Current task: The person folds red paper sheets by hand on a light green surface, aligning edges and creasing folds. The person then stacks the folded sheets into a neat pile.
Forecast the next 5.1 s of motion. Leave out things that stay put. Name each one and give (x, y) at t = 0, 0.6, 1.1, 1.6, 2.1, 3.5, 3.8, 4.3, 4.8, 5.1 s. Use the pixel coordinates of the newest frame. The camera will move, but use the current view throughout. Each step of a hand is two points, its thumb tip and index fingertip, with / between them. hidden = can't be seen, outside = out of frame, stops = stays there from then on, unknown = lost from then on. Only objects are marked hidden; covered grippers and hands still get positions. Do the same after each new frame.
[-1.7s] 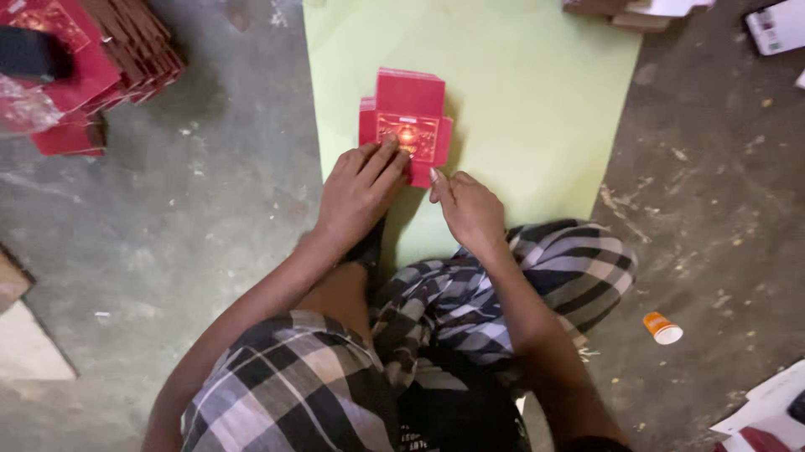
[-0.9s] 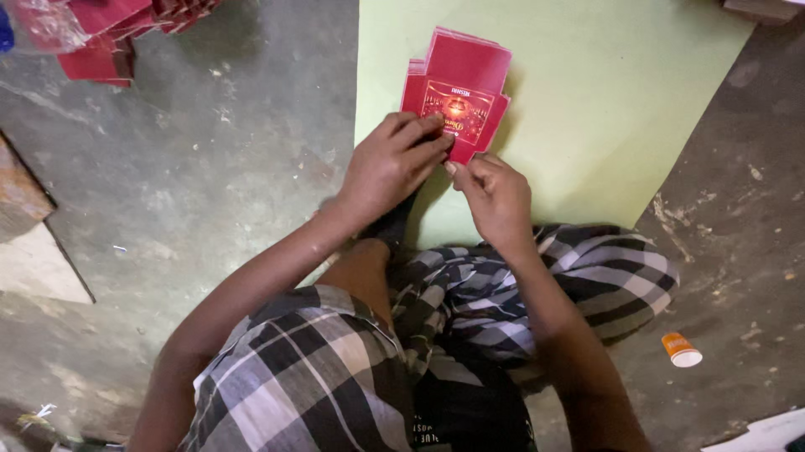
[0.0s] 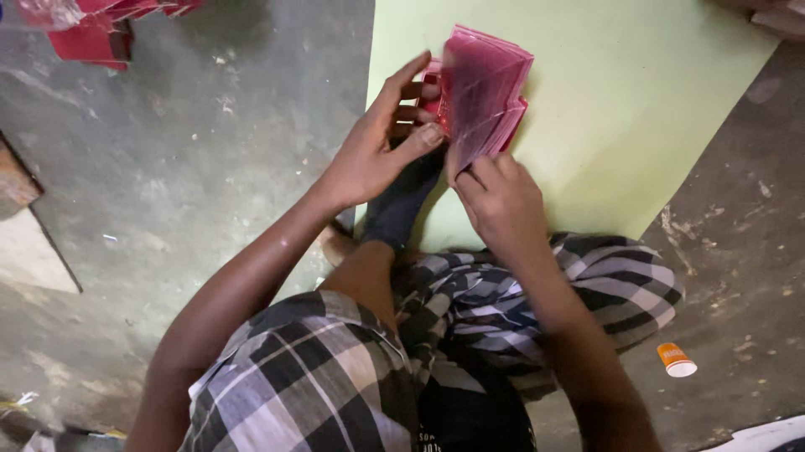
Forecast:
stack of red printed paper sheets: (478, 95) (470, 99) (471, 104) (472, 103) (472, 106) (467, 103) stops
left hand: (445, 138)/(431, 57) (420, 134)/(399, 72) (419, 125)/(397, 67) (426, 115)/(426, 69) (429, 111)/(434, 70) (434, 92)/(441, 54) (436, 91)/(441, 52) (441, 94)/(449, 58) (445, 85)/(452, 48) (449, 84)/(455, 47)

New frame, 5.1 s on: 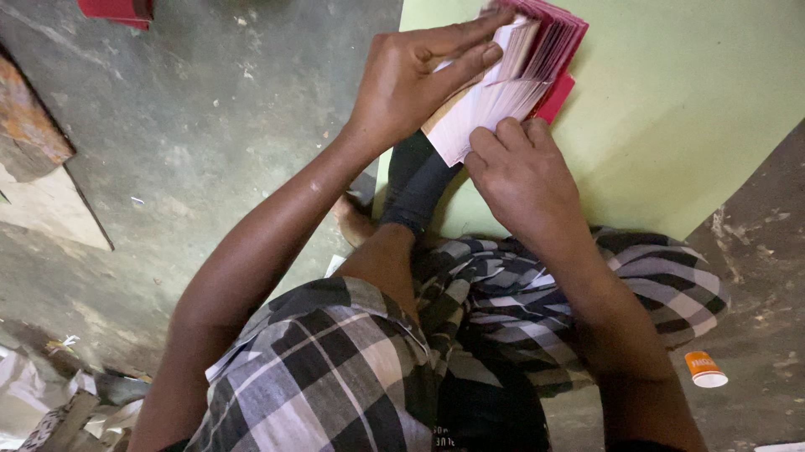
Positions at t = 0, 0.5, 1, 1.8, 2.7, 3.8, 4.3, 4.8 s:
left hand: (495, 55)/(506, 12) (503, 54)/(511, 8) (502, 56)/(508, 6) (507, 66)/(506, 21) (488, 158)/(504, 142) (474, 96)/(462, 7) (474, 77)/(484, 26) (485, 64)/(498, 19)
right hand: (479, 171)/(484, 167) (478, 171)/(483, 168) (478, 172)/(482, 169) (497, 172)/(496, 163) (514, 157)/(516, 167) (497, 168)/(496, 160) stops

